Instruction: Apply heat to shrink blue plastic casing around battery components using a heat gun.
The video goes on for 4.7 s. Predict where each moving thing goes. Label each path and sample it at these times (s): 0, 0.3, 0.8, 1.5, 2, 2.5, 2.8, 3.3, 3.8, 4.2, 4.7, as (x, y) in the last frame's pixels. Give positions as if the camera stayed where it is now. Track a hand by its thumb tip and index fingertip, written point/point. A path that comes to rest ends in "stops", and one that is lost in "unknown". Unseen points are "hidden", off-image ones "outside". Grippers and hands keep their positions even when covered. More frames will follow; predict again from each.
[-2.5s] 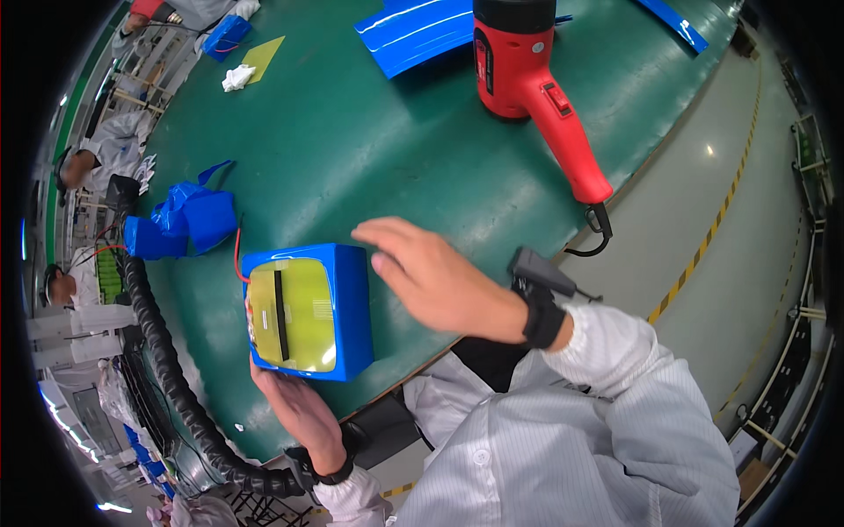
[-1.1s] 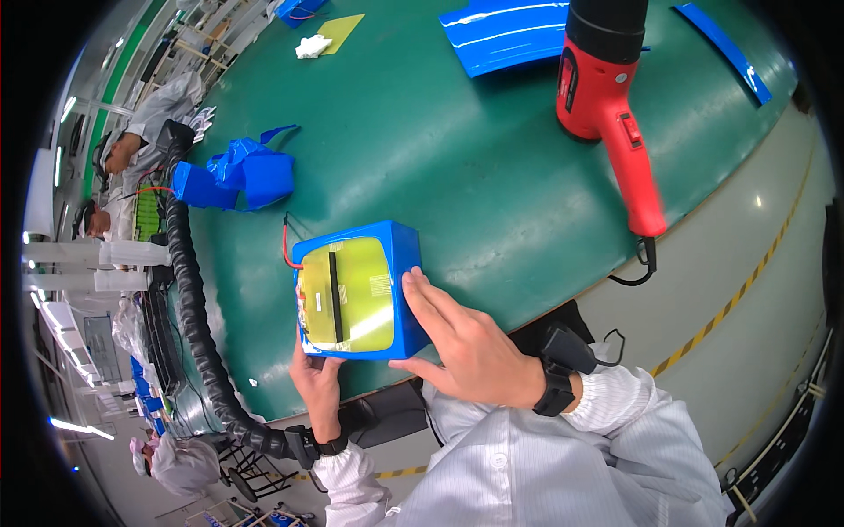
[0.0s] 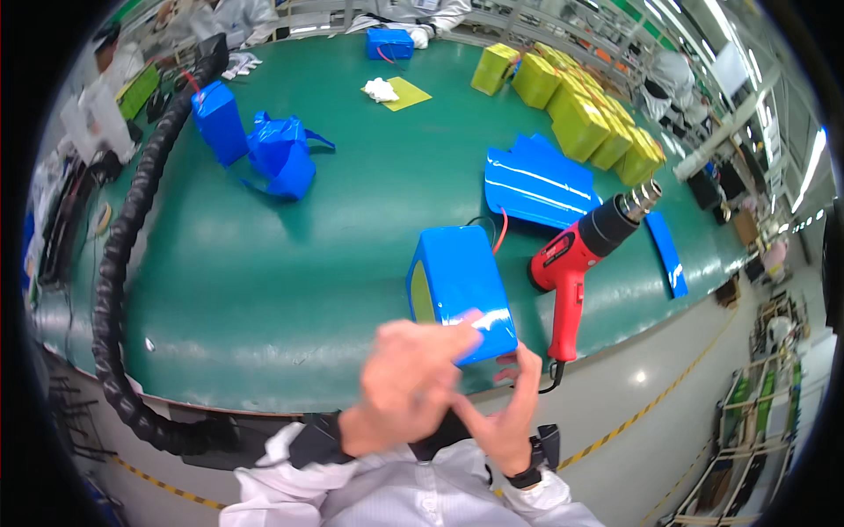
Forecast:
blue-wrapped battery pack with yellow sides and wires: (460, 290) (449, 296) (466, 306) (453, 276) (457, 270) (463, 272) (462, 270) (443, 266) (451, 273) (457, 272) (451, 269)
red heat gun: (575, 253) (575, 253) (575, 253) (575, 253) (582, 256) (605, 263) (646, 255) (658, 248) stops
blue shrink-wrap sleeve: (541, 188) (541, 188) (541, 188) (541, 188) (541, 188) (541, 188) (541, 188) (541, 188) (542, 200) (552, 200) (581, 194)
left hand: (460, 350)/(469, 321) (410, 231)/(430, 235) (405, 312)/(411, 287) (404, 332)/(386, 264) (384, 320)/(373, 268) (382, 324)/(357, 257) (379, 324)/(356, 258) (379, 320)/(374, 271) (388, 332)/(386, 258) (387, 324)/(381, 247) (354, 297)/(362, 258)
right hand: (452, 391)/(512, 333) (441, 362)/(520, 329) (492, 359)/(515, 336) (497, 293)/(493, 275) (555, 312)/(580, 292) (573, 307)/(590, 304) (614, 281)/(625, 291) (616, 262)/(640, 249) (544, 233)/(550, 230) (567, 229)/(570, 221) (612, 255)/(621, 253)

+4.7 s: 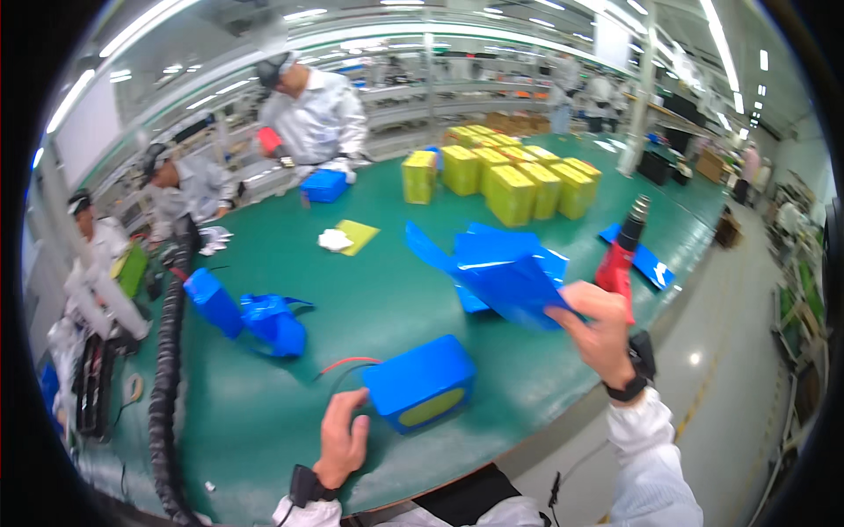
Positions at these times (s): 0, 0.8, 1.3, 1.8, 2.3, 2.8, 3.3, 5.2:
blue shrink-wrap sleeve: (501, 279) (471, 415) (462, 421) (467, 429) (421, 444) (444, 423) (470, 433) (614, 376)
left hand: (366, 418)/(362, 388) (431, 484)/(429, 468) (442, 483)/(431, 463) (448, 478)/(410, 493) (372, 507)/(436, 444) (397, 501)/(411, 446) (451, 492)/(448, 485) (576, 445)/(568, 414)
right hand: (551, 313)/(558, 307) (534, 383)/(518, 373) (515, 413)/(509, 372) (500, 431)/(506, 373) (464, 465)/(447, 417) (484, 445)/(498, 381) (506, 426)/(513, 374) (568, 442)/(598, 397)

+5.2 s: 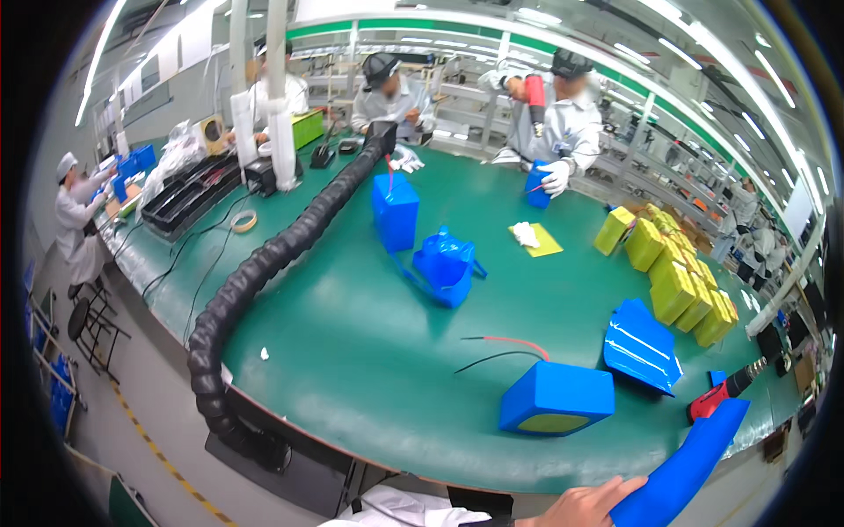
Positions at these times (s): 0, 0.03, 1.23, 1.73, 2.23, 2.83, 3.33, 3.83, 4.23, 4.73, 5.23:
blue-wrapped battery pack with yellow sides and wires: (558, 398) (558, 398) (558, 398) (558, 398) (558, 398) (555, 403) (548, 402) (540, 401) (527, 399) (528, 402) (532, 404)
blue shrink-wrap sleeve: (683, 468) (684, 468) (652, 471) (617, 400) (629, 378) (663, 390) (662, 384) (634, 389) (609, 378) (620, 374) (624, 372)
left hand: (625, 508)/(644, 478) (624, 508)/(645, 476) (578, 474)/(577, 475) (472, 321)/(482, 317) (563, 332)/(571, 324) (594, 367)/(596, 357) (601, 372)/(610, 365) (559, 372)/(571, 370) (532, 361)/(551, 340) (532, 365)/(539, 357) (549, 377)/(553, 365)
right hand: (613, 506)/(658, 480) (615, 505)/(659, 479) (653, 486)/(674, 460) (616, 433)/(622, 409) (634, 415)/(634, 394) (650, 423)/(646, 408) (653, 411)/(648, 400) (649, 404)/(642, 396) (645, 396)/(634, 387) unknown

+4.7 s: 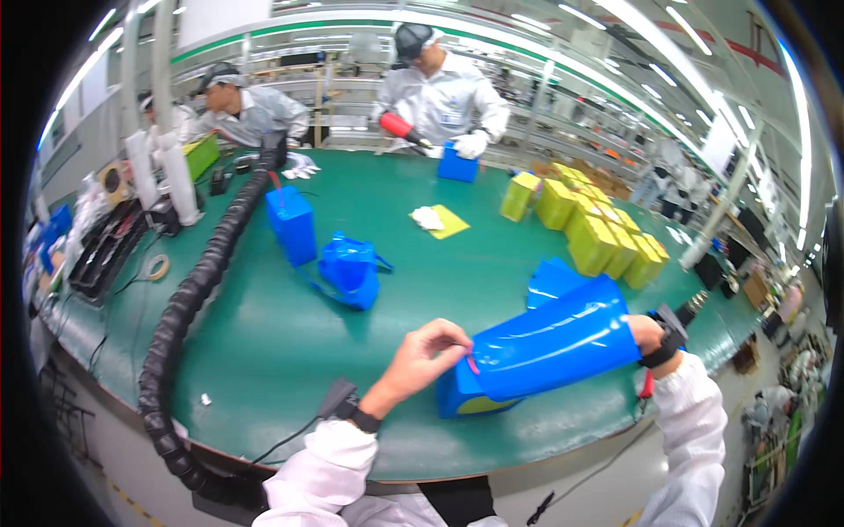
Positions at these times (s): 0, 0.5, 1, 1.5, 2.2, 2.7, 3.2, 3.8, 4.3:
blue-wrapped battery pack with yellow sides and wires: (468, 387) (473, 387) (475, 390) (475, 390) (480, 394) (491, 399) (501, 399) (495, 401) hidden
blue shrink-wrap sleeve: (554, 343) (559, 337) (546, 329) (539, 324) (536, 333) (534, 326) (529, 325) (540, 326) (445, 321)
left hand: (462, 352)/(467, 342) (482, 359)/(484, 347) (452, 334)/(452, 319) (442, 347)/(443, 324) (455, 367)/(478, 337) (487, 380)/(480, 327) (499, 392)/(468, 324) (481, 394)/(453, 328) (399, 358)/(398, 333)

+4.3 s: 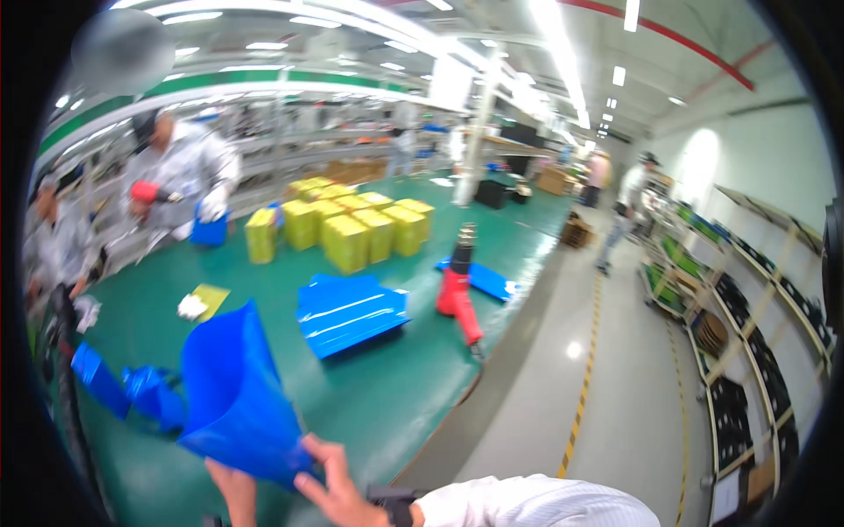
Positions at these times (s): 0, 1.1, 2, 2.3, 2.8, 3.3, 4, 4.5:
blue shrink-wrap sleeve: (241, 398) (237, 378) hidden hidden (210, 349) (224, 373) (222, 409) (229, 411)
left hand: (238, 451)/(223, 429) (226, 482)/(172, 439) (243, 472)/(201, 435) (242, 477)/(202, 445) (244, 486)/(206, 459) (255, 502)/(222, 479) (277, 498)/(222, 462) (278, 498)/(232, 465)
right hand: (298, 476)/(308, 438) (296, 501)/(286, 474) (276, 438)/(255, 393) (277, 434)/(256, 395) (288, 441)/(260, 396) (293, 441)/(269, 394) (317, 430)/(290, 415) (320, 434)/(294, 422)

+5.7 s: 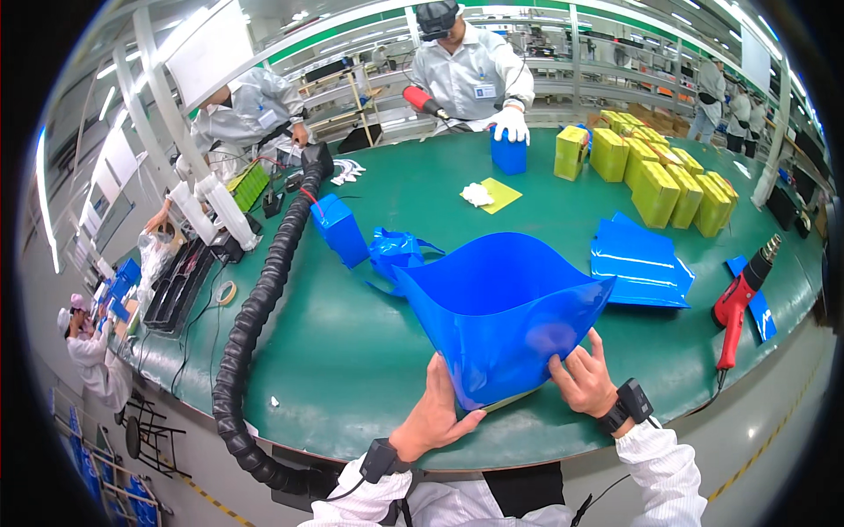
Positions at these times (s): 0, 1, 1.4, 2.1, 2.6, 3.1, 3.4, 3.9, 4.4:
blue-wrapped battery pack with yellow sides and wires: (512, 398) (509, 398) (510, 402) (534, 361) (549, 332) (547, 347) (526, 351) (499, 370) (500, 375)
blue shrink-wrap sleeve: (504, 316) (509, 314) (507, 317) (533, 314) (541, 314) (540, 336) (528, 333) (504, 355) (504, 362)
left hand: (481, 412)/(441, 353) (469, 411)/(438, 353) (476, 408)/(447, 354) (501, 417)/(439, 352) (532, 399)/(452, 335) (516, 411)/(463, 350) (527, 398)/(455, 332) (512, 412)/(448, 349) (498, 423)/(454, 356)
right hand: (555, 369)/(549, 358) (555, 369)/(548, 356) (556, 370)/(547, 358) (568, 384)/(576, 350) (613, 323)/(591, 294) (601, 334)/(576, 314) (595, 316)/(562, 299) (564, 339)/(536, 324) (569, 361)/(546, 337)

